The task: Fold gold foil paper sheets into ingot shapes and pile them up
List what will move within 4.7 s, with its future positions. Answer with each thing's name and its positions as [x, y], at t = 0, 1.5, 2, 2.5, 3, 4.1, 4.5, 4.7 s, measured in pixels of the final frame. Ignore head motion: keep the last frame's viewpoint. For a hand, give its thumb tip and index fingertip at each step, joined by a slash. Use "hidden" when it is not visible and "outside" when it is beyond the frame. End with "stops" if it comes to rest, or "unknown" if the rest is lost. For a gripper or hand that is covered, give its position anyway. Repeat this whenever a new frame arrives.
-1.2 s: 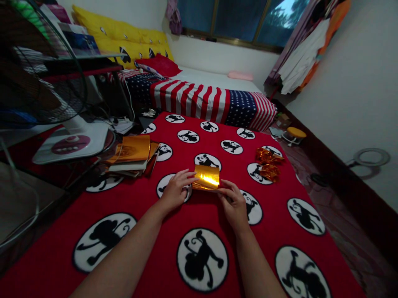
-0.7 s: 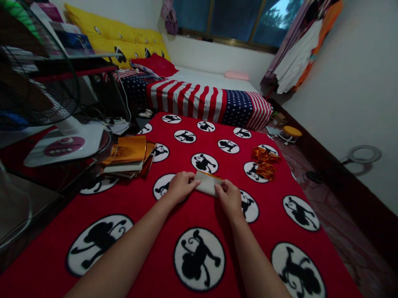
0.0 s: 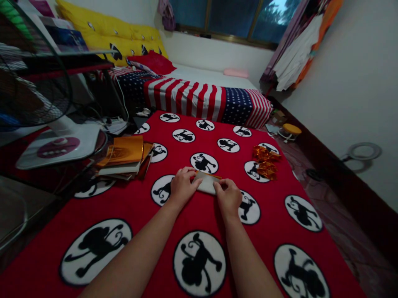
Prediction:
gold foil paper sheet: [207, 183] [212, 174] [203, 186] [201, 186] [203, 179] [205, 189] stops
left hand: [201, 179]/[199, 177] [200, 183]/[201, 166] [202, 181]/[189, 161] [199, 181]/[191, 163] [190, 190]/[204, 181] [200, 189]/[198, 186] [199, 188]/[193, 187] [200, 188]/[194, 186]
right hand: [217, 182]/[219, 184] [223, 181]/[222, 187] [218, 183]/[215, 184] [214, 189]/[207, 184] [217, 186]/[213, 184] [214, 187]/[216, 194] [213, 186]/[216, 189] [213, 186]/[216, 189]

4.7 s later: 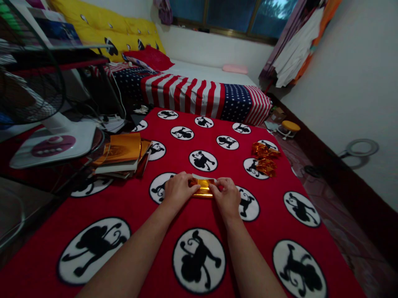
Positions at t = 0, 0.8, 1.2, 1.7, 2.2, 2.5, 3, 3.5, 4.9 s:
left hand: [199, 186]/[193, 183] [198, 188]/[195, 184] [201, 182]/[197, 182] [199, 179]/[199, 178] [199, 178]/[199, 178] [199, 178]/[199, 178] [199, 178]/[198, 177] [198, 178]/[193, 171] [197, 177]/[193, 166]
right hand: [212, 184]/[215, 187] [212, 182]/[214, 185] [216, 180]/[217, 183] [216, 179]/[220, 182] [220, 178]/[221, 182] [220, 178]/[222, 182] [219, 179]/[225, 179] [218, 180]/[225, 175] [219, 179]/[225, 175]

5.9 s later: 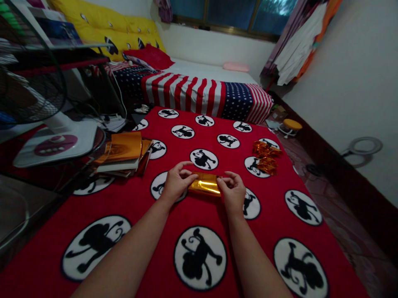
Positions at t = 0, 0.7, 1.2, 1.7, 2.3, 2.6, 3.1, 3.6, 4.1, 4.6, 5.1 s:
left hand: [198, 176]/[194, 165] [197, 176]/[194, 165] [194, 178]/[195, 167] [195, 178]/[197, 169] [195, 178]/[198, 175] [196, 181]/[202, 183] [200, 181]/[203, 182] [196, 181]/[203, 182] [195, 184]/[202, 181] [202, 186]/[201, 181] [206, 189]/[201, 181]
right hand: [219, 178]/[225, 174] [219, 179]/[223, 175] [217, 182]/[218, 176] stops

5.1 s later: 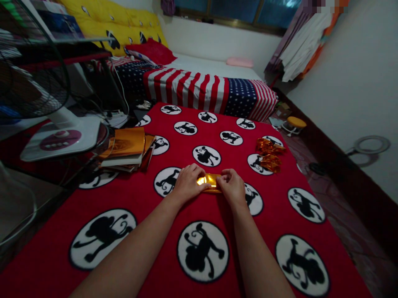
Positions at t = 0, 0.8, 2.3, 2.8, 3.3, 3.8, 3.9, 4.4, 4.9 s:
gold foil paper sheet: [210, 182] [210, 177] [211, 171] [209, 169] [210, 170] [210, 170] [210, 171] [213, 175] [213, 176]
left hand: [209, 185]/[204, 177] [208, 176]/[207, 168] [207, 170]/[207, 169] [204, 169]/[204, 168] [209, 174]/[205, 169] [208, 174]/[205, 170] [208, 174]/[205, 171] [207, 175]/[205, 173] [203, 173]/[202, 173]
right hand: [220, 178]/[221, 174] [225, 173]/[230, 168] [209, 177]/[216, 170] [213, 175]/[213, 174] [213, 175]/[214, 174] [213, 175]/[214, 175] [213, 176]/[214, 175] [222, 174]/[222, 177] [222, 174]/[222, 180]

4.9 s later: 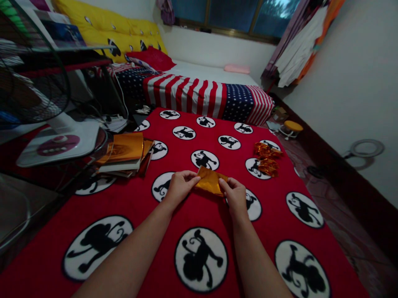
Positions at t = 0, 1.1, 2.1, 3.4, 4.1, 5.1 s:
left hand: [201, 178]/[200, 178] [195, 182]/[194, 183] [210, 193]/[204, 185] [200, 185]/[204, 185] [201, 189]/[207, 184] [199, 190]/[202, 168]
right hand: [219, 179]/[220, 185] [217, 183]/[218, 182] [217, 183]/[222, 180] [168, 209]/[197, 182] [188, 219]/[214, 192] [216, 188]/[221, 180]

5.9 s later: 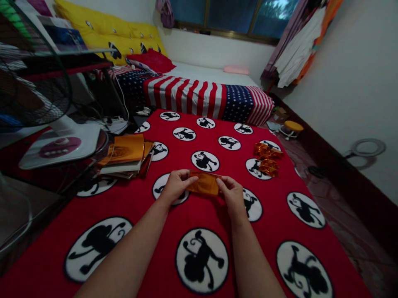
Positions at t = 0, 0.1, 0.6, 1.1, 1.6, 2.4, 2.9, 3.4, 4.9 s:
gold foil paper sheet: [204, 183] [203, 183] [204, 185] [208, 180] [208, 180] [203, 172] [203, 178] [203, 188] [206, 176]
left hand: [200, 178]/[199, 177] [200, 179]/[199, 177] [199, 176]/[198, 181] [203, 183]/[197, 166] [203, 182]/[202, 179] [199, 176]/[196, 176] [200, 182]/[197, 178] [196, 183]/[196, 181] [198, 175]/[197, 176]
right hand: [217, 179]/[216, 180] [216, 179]/[216, 181] [217, 179]/[217, 182] [220, 178]/[220, 181] [220, 177]/[219, 179] [214, 180]/[213, 187] [213, 184]/[213, 183] [217, 188]/[214, 186] [218, 178]/[217, 182]

